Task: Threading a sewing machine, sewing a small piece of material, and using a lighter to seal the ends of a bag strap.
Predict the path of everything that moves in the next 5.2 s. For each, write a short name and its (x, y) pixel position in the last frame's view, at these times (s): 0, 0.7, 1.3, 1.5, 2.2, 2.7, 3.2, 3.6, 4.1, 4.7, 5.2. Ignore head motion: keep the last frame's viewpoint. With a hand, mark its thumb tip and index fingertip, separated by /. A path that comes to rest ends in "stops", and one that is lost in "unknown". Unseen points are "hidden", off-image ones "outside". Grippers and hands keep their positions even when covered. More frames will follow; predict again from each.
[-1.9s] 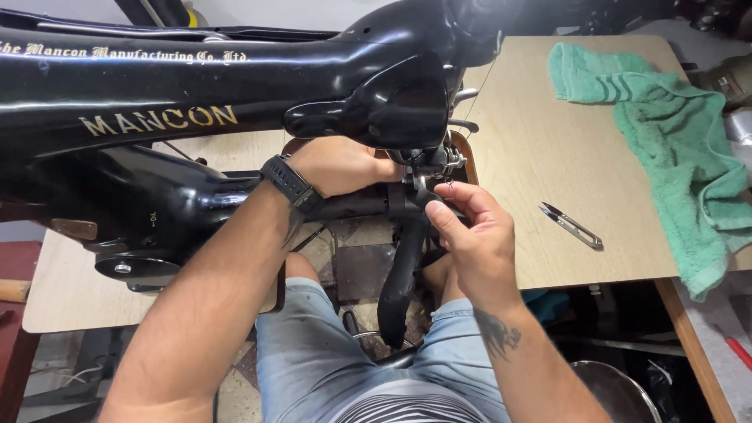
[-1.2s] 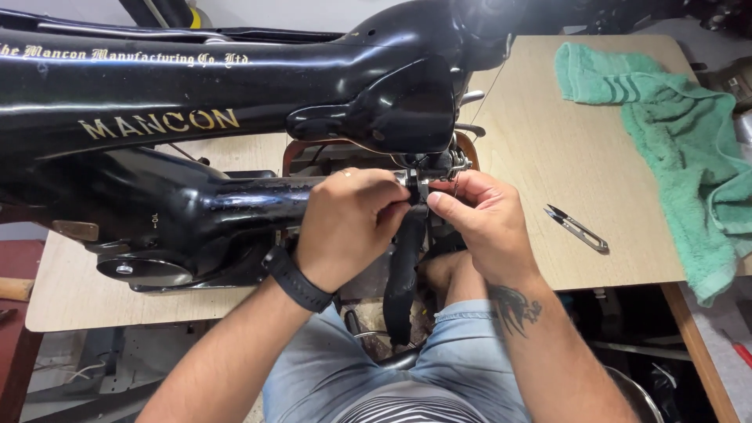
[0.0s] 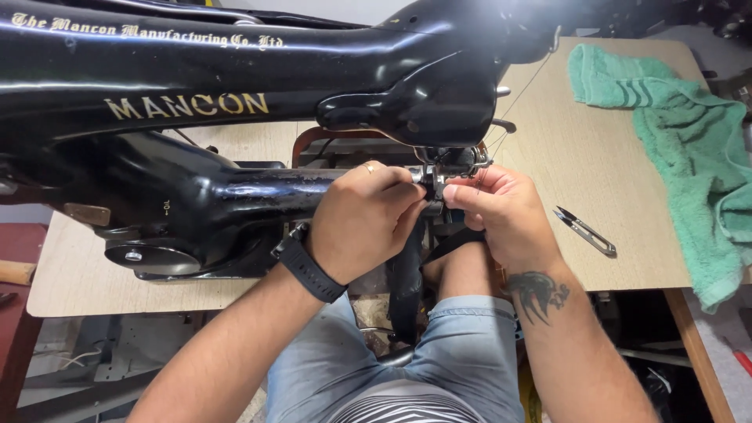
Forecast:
left hand: (422, 198)/(413, 201) (407, 183)/(396, 199) (410, 176)/(410, 180) (408, 175)/(416, 173) (417, 189)/(423, 175) (417, 193)/(417, 178) (416, 190)/(416, 178) (417, 193)/(411, 177) (413, 185)/(411, 172) (412, 176)/(416, 162) (411, 176)/(418, 163)
right hand: (445, 191)/(448, 184) (445, 184)/(449, 182) (447, 182)/(449, 175) (446, 181)/(448, 175) (433, 188)/(435, 179) (441, 190)/(447, 180) (443, 186)/(447, 175) (444, 186)/(448, 173) (445, 181)/(448, 169) stops

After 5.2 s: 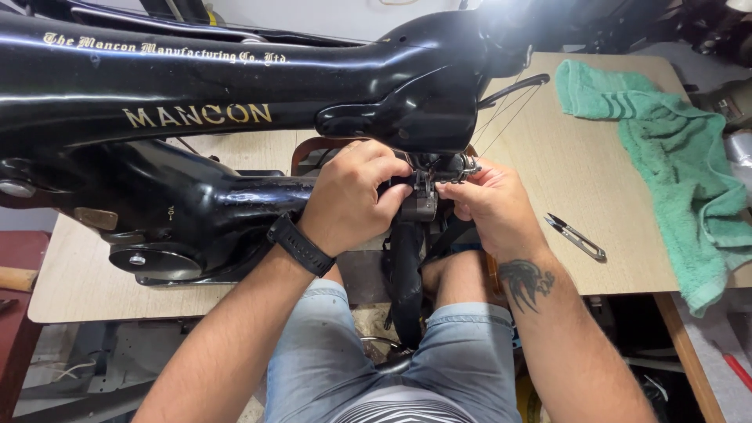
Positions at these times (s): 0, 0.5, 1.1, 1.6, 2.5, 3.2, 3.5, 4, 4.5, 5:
black bag strap with buckle: (407, 270) (407, 271) (411, 276) (397, 280) (366, 288) (359, 293) (360, 293) (358, 289) (353, 294) (348, 296)
left hand: (406, 184)/(412, 171) (404, 186)/(408, 173) (397, 177)/(403, 167) (417, 242)/(419, 208) (389, 197)/(399, 195) (392, 190)/(398, 191) (391, 187)/(396, 189) (391, 182)/(398, 185) (395, 187)/(406, 188) (398, 190)/(396, 195)
right hand: (439, 189)/(436, 179) (439, 183)/(439, 180) (446, 209)/(446, 194) (449, 242)/(438, 229) (449, 194)/(447, 192) (453, 187)/(452, 188) (454, 185)/(453, 185) (452, 183)/(452, 182) (449, 177)/(447, 173) (445, 187)/(445, 178)

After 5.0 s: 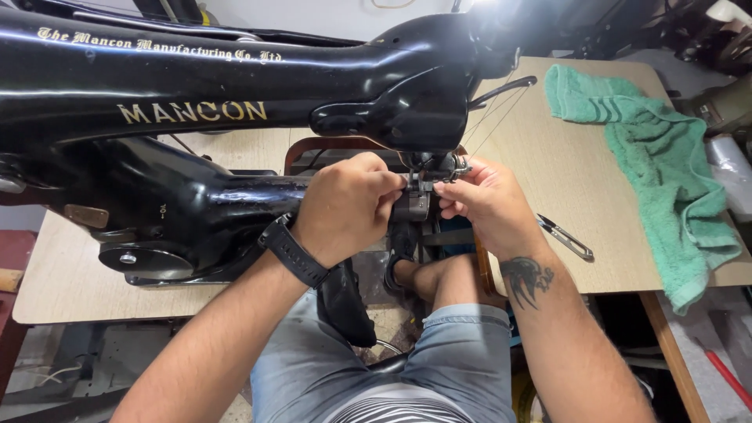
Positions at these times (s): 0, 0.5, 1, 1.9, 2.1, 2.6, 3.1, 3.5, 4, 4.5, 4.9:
left hand: (391, 189)/(389, 194) (393, 197)/(393, 199) (389, 196)/(398, 198) (392, 207)/(397, 206) (396, 194)/(387, 209) (389, 200)/(396, 196) (388, 215)/(399, 212) (389, 204)/(391, 205) (390, 205)/(390, 201) (383, 191)/(381, 200) (383, 191)/(383, 196)
right hand: (437, 186)/(437, 178) (436, 187)/(437, 177) (436, 184)/(439, 176) (454, 252)/(469, 161) (502, 308)/(476, 231) (428, 187)/(428, 181) (434, 202)/(433, 194) (439, 191)/(439, 191) (437, 190)/(438, 193) (438, 188)/(438, 190) (440, 186)/(440, 183)

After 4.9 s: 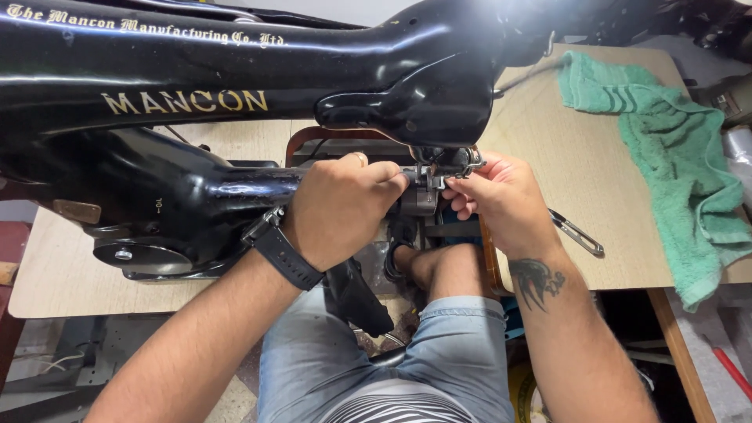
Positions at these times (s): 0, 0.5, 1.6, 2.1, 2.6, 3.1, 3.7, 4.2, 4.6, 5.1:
black bag strap with buckle: (350, 290) (350, 287) (347, 295) (393, 260) (377, 263) (369, 272) (412, 283) (405, 298) (407, 214) (407, 210)
left hand: (390, 184)/(390, 189) (387, 179)/(386, 172) (405, 192)/(404, 155) (393, 166)/(400, 169) (401, 177)/(399, 180) (394, 175)/(388, 174) (418, 200)/(410, 195) (427, 226)/(424, 212) (427, 209)/(421, 200) (432, 206)/(431, 203)
right hand: (449, 178)/(448, 175) (447, 170)/(446, 170) (427, 145)/(434, 141) (409, 135)/(421, 120) (412, 232)/(414, 221) (429, 201)/(428, 200) (430, 195)/(440, 181) (442, 215)/(441, 203) (453, 219)/(460, 191) (582, 347)/(551, 247)

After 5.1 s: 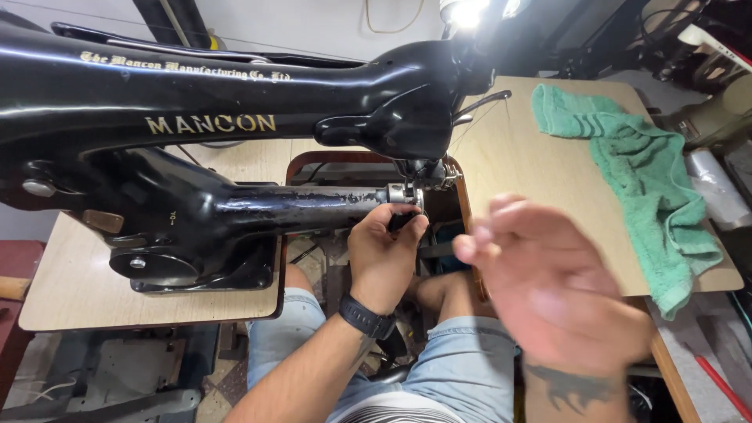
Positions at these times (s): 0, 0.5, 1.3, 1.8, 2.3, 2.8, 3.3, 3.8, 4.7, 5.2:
black bag strap with buckle: (399, 221) (400, 273) (400, 277) (397, 275) (399, 279) (430, 307) (444, 344) (471, 370) outside (638, 358)
metal thread snips: (551, 243) (548, 242) (422, 273) (428, 264) (434, 262) (496, 329) (514, 351) (518, 402) outside (722, 420)
left hand: (421, 217)/(420, 214) (419, 276)/(417, 273) (401, 271)/(406, 265) (399, 269)/(403, 263) (404, 276)/(407, 271) (444, 300)/(448, 283) (459, 347)/(469, 327) (486, 377)/(492, 370) outside (667, 355)/(681, 356)
right hand: (536, 309)/(504, 226) (541, 252)/(550, 227) (442, 263)/(415, 265) (441, 255)/(422, 268) (446, 255)/(429, 265) (463, 318)/(453, 300) (468, 356)/(464, 342) (495, 386)/(492, 381) outside (679, 368)/(647, 372)

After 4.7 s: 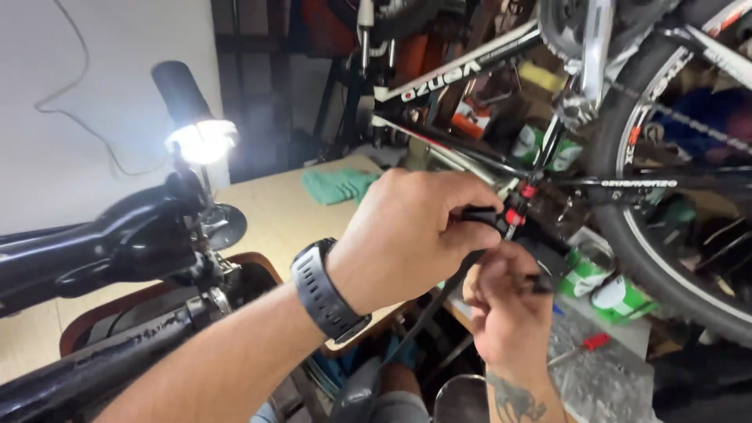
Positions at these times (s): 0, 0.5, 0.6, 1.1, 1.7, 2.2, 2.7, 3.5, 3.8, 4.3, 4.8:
black bag strap with buckle: (470, 253) (406, 324) (406, 343) (447, 382) (460, 375) (459, 357) (463, 353) (461, 356) (460, 357) (458, 354) (462, 350)
metal thread snips: (535, 284) (464, 331) (458, 343) (495, 384) (501, 357) (482, 363) (474, 356) (470, 357) (469, 357) (464, 356) (494, 364)
left hand: (493, 228)/(492, 210) (407, 311)/(417, 308) (398, 311)/(414, 322) (444, 365)/(443, 372) (444, 364)/(449, 374) (449, 355)/(455, 362) (452, 357)/(457, 359) (447, 363)/(452, 363) (445, 361)/(450, 364) (447, 367)/(450, 369) (444, 361)/(443, 364)
right hand: (498, 262)/(482, 254) (430, 316)/(421, 330) (426, 329)/(419, 343) (470, 372)/(460, 377) (470, 347)/(469, 358) (478, 374)/(490, 359) (468, 365)/(482, 351) (469, 369)/(483, 354) (468, 369)/(482, 355) (464, 365)/(475, 352) (477, 358)/(489, 355)

